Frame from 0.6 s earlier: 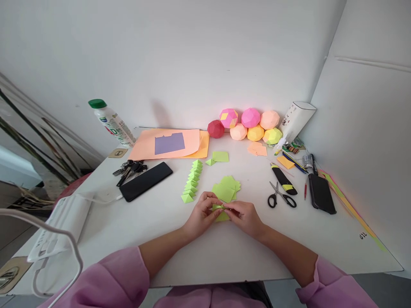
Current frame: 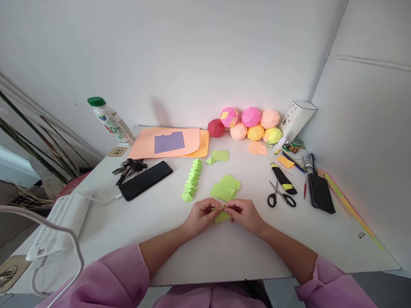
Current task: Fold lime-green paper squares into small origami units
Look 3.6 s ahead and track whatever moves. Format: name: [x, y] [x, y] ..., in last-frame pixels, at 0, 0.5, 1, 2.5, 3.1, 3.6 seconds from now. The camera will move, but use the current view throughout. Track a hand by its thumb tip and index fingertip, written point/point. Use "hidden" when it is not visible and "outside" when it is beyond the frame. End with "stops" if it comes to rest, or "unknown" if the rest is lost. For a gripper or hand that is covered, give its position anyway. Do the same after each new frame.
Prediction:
lime-green folded paper square: [222, 214] [223, 214] [221, 216] [222, 202] [221, 208] [221, 208]
left hand: [222, 208]/[223, 210] [222, 209]/[222, 210] [222, 209]/[221, 213] [220, 202]/[217, 196] [223, 210]/[224, 199] [223, 209]/[224, 202]
right hand: [225, 209]/[222, 210] [225, 208]/[224, 212] [225, 211]/[223, 213] [228, 204]/[227, 197] [226, 209]/[224, 204] [226, 210]/[223, 205]

